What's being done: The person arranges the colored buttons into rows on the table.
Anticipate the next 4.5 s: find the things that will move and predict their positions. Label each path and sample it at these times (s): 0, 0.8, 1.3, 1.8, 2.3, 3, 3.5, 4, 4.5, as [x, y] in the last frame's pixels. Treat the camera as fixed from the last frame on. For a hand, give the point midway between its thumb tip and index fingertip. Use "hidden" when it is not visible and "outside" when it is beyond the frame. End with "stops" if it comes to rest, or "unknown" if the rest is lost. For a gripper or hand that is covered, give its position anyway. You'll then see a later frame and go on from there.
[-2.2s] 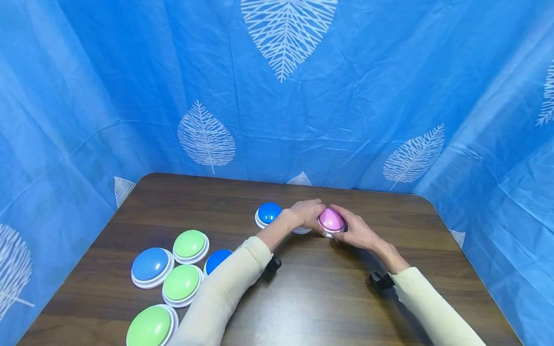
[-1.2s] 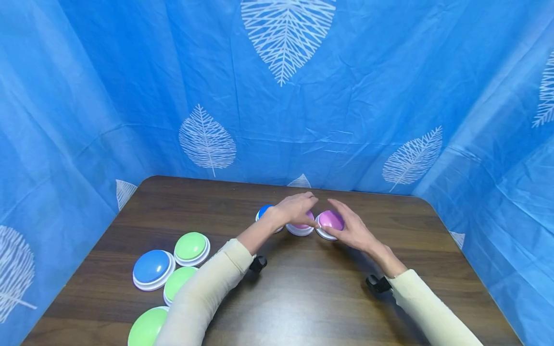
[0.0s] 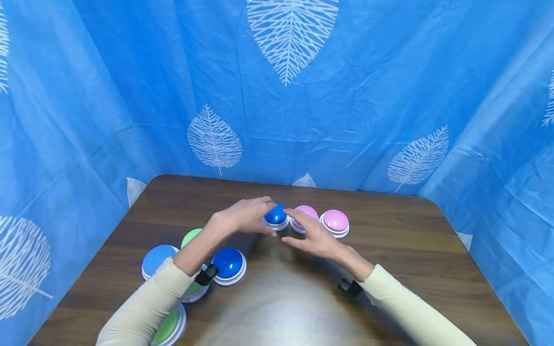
dark blue button with white base: [228, 265] [228, 265] [228, 265] [228, 264] [231, 260] [240, 249] [248, 240] [263, 234] [281, 227]
left hand: [279, 222] [235, 255] [226, 268] [226, 267] [228, 263] [238, 251] [248, 242] [262, 235] [281, 228]
right hand: [285, 226] [239, 255] [229, 264] [226, 262] [229, 260] [241, 249] [250, 241] [266, 233] [286, 227]

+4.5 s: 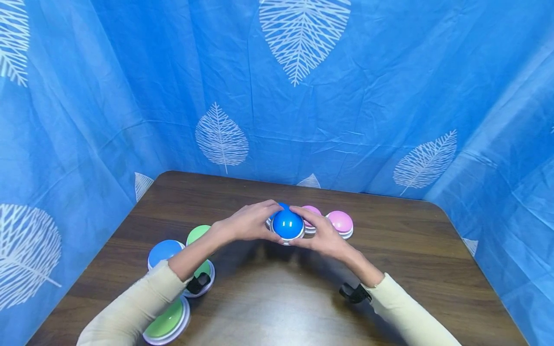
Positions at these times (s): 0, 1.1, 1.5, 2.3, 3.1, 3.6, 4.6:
dark blue button with white base: [287, 227] [315, 224] [326, 224] [344, 225] [359, 227] [368, 226] [370, 229]
left hand: [286, 228] [315, 225] [326, 225] [343, 226] [358, 228] [367, 228] [370, 231]
right hand: [291, 227] [320, 224] [332, 225] [350, 226] [366, 228] [375, 228] [378, 229]

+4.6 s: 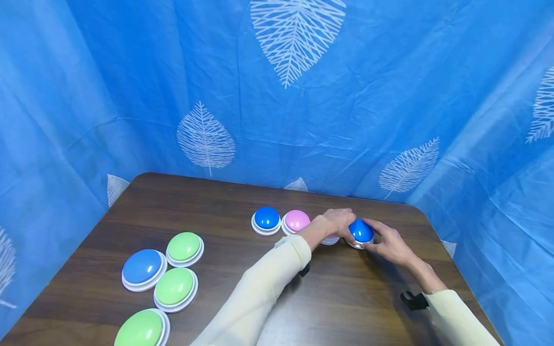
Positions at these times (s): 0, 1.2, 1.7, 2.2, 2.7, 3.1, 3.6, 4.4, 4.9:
left hand: [358, 235] [354, 236] [356, 234] [347, 234] [334, 235] [324, 235] [300, 237] [258, 251] [225, 274]
right hand: [366, 233] [361, 233] [361, 232] [351, 226] [337, 227] [326, 227] [307, 232] [270, 257] [240, 284]

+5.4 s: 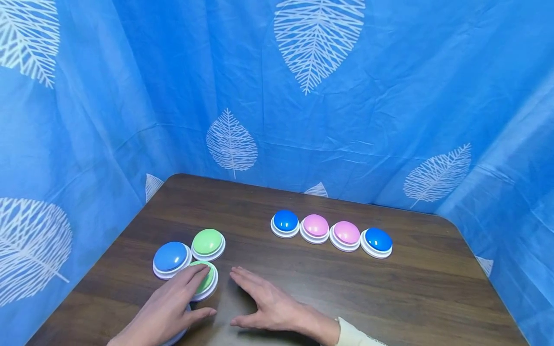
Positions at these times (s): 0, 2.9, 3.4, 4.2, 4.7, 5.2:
green button with white base: hidden [170, 321] [177, 306] [201, 284] [218, 276] [243, 266]
right hand: [231, 298] [178, 323] [183, 308] [207, 288] [225, 278] [250, 265]

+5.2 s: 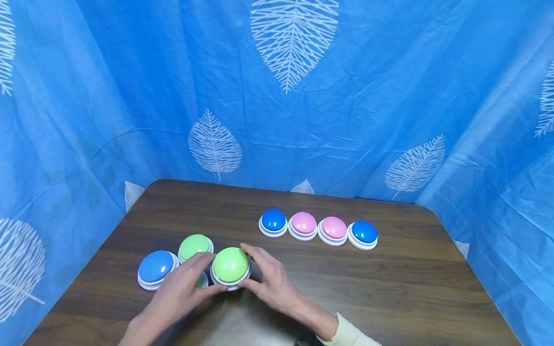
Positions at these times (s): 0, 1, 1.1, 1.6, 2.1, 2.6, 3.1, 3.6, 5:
green button with white base: [230, 267] [264, 248] stops
left hand: [225, 274] [258, 254] [260, 253] [263, 254] [264, 257] [263, 258] [263, 257] [252, 251] [186, 287]
right hand: [239, 266] [274, 247] [276, 246] [278, 248] [278, 251] [277, 253] [276, 251] [270, 247] [201, 283]

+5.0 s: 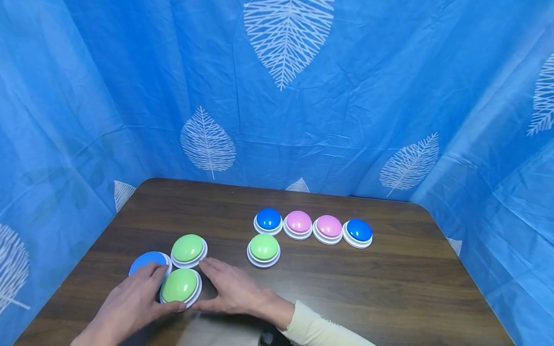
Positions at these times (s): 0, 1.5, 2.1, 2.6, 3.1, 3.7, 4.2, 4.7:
green button with white base: [181, 288] [180, 290] [188, 284] [212, 273] [235, 267] [256, 261] [276, 256] [292, 253]
left hand: [179, 289] [174, 300] [182, 296] [204, 283] [226, 277] [245, 269] [265, 262] [283, 256]
right hand: [195, 285] [185, 291] [193, 286] [219, 275] [242, 268] [263, 263] [283, 258] [300, 254]

